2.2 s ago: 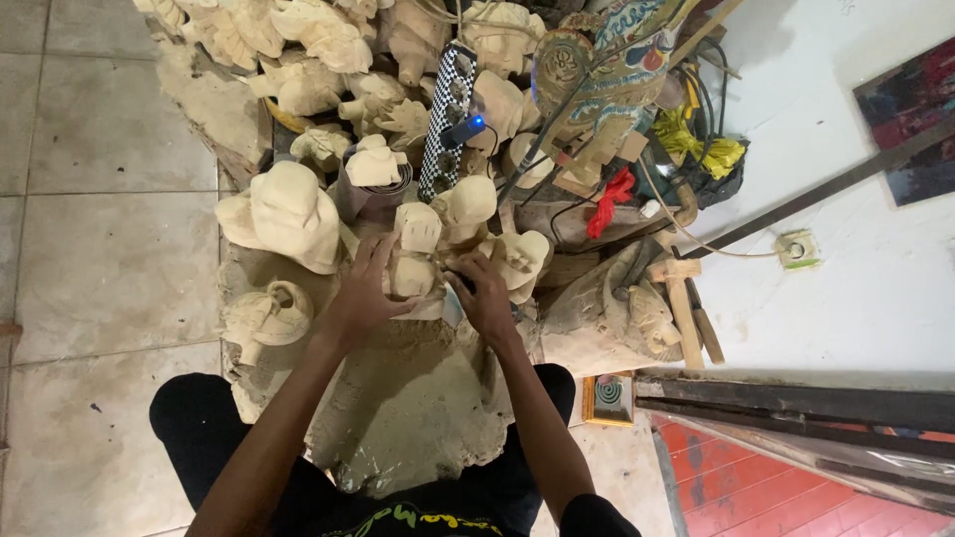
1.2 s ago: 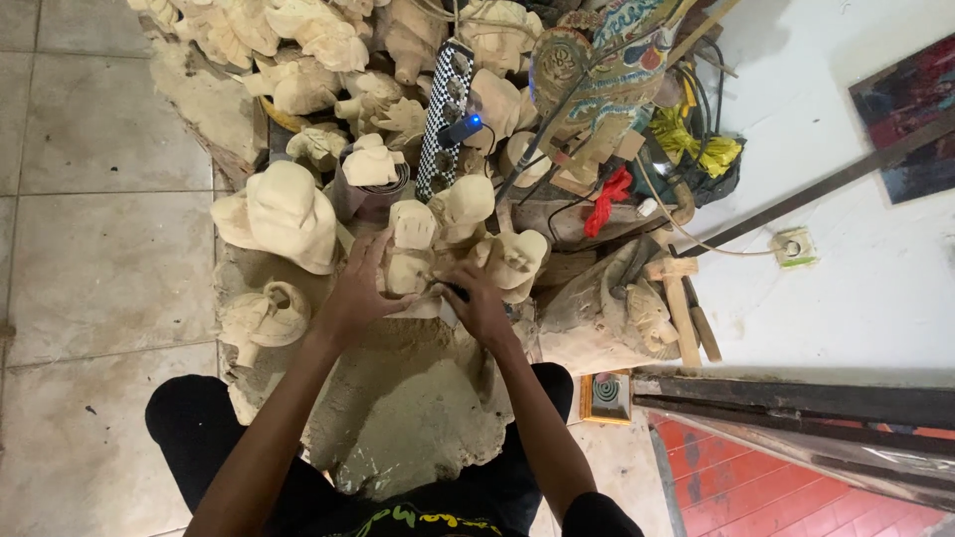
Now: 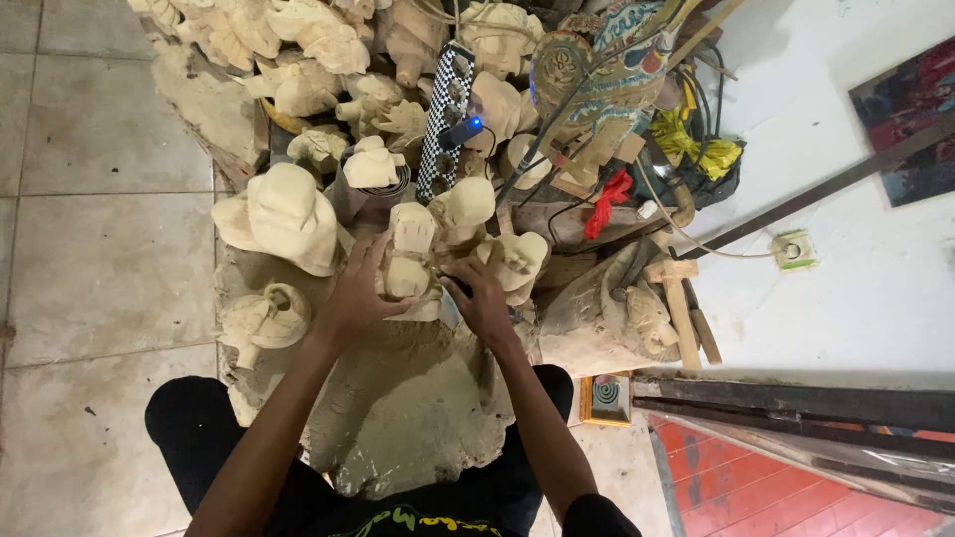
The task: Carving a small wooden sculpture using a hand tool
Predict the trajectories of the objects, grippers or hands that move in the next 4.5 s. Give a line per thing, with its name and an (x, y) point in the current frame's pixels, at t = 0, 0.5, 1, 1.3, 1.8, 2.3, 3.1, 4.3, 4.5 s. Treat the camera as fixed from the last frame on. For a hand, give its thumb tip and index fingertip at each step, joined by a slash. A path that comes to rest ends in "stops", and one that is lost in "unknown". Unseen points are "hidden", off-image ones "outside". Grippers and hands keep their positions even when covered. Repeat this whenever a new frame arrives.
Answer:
left hand: (416, 305)/(392, 227) (416, 302)/(391, 230) (413, 305)/(386, 229) (413, 305)/(388, 228) (411, 292)/(381, 225) (414, 289)/(382, 232) (408, 293)/(393, 229) (414, 290)/(397, 232) (402, 262)/(400, 231)

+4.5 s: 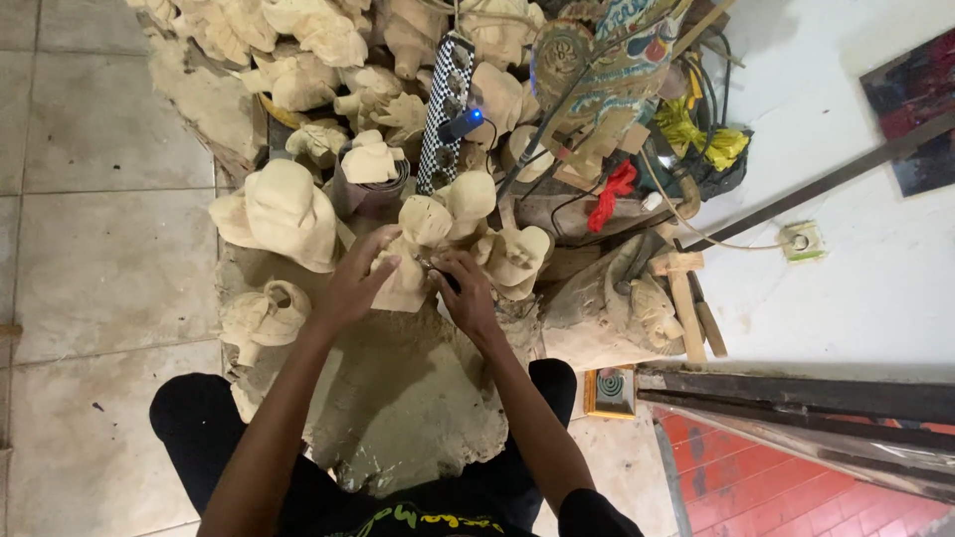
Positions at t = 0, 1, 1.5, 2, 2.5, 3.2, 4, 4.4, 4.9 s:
left hand: (401, 258)/(399, 226) (392, 256)/(394, 224) (393, 255)/(396, 223) (395, 255)/(397, 226) (396, 255)/(399, 225) (400, 256)/(391, 216) (398, 255)/(391, 217) (401, 256)/(393, 217) (417, 286)/(390, 220)

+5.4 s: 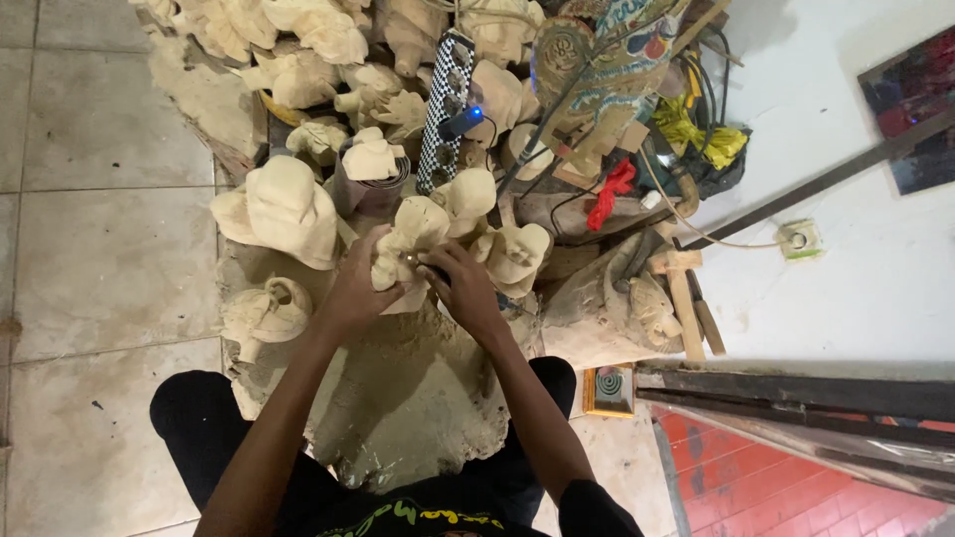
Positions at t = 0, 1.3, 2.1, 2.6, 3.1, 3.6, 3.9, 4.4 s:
small black-handled carving tool: (436, 270) (442, 286) (439, 295) (437, 295) (446, 296) stops
left hand: (413, 286)/(388, 220) (396, 250)/(390, 214) (386, 246)/(381, 211) (393, 258)/(378, 215) (388, 255)/(380, 219) (397, 277)/(390, 230) (421, 299)/(396, 224) (419, 298)/(404, 220)
right hand: (419, 264)/(420, 259) (424, 284)/(426, 279) (423, 288)/(422, 281) (421, 289)/(422, 281) (432, 289)/(435, 286) stops

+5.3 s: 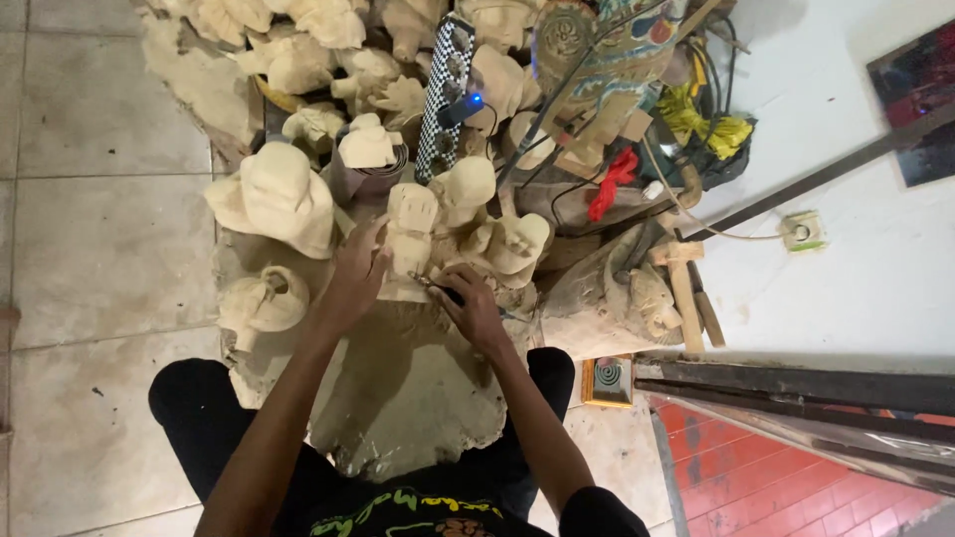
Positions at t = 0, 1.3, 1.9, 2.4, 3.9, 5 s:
small black-handled carving tool: (446, 291) (445, 285) (442, 284) (453, 274) (447, 271) (445, 277)
left hand: (391, 242)/(389, 208) (387, 240)/(388, 208) (388, 238)/(389, 206) (385, 244)/(387, 211) (416, 280)/(391, 226) (413, 279)/(396, 222)
right hand: (430, 286)/(433, 281) (432, 280)/(432, 277) (434, 277)/(433, 274) (439, 265)/(441, 262) (436, 263)/(437, 259) (430, 269)/(432, 267)

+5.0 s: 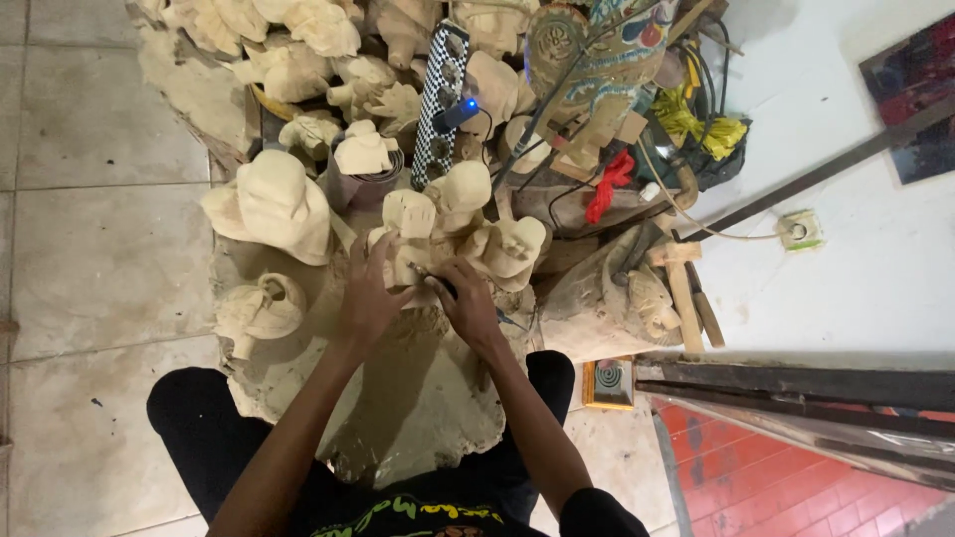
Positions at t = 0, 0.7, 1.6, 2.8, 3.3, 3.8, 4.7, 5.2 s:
right hand: (427, 274)/(429, 272) (431, 272)/(435, 270) (431, 264)/(435, 262) (435, 263)/(436, 258) (442, 259)/(443, 252) (432, 274)/(434, 269) stops

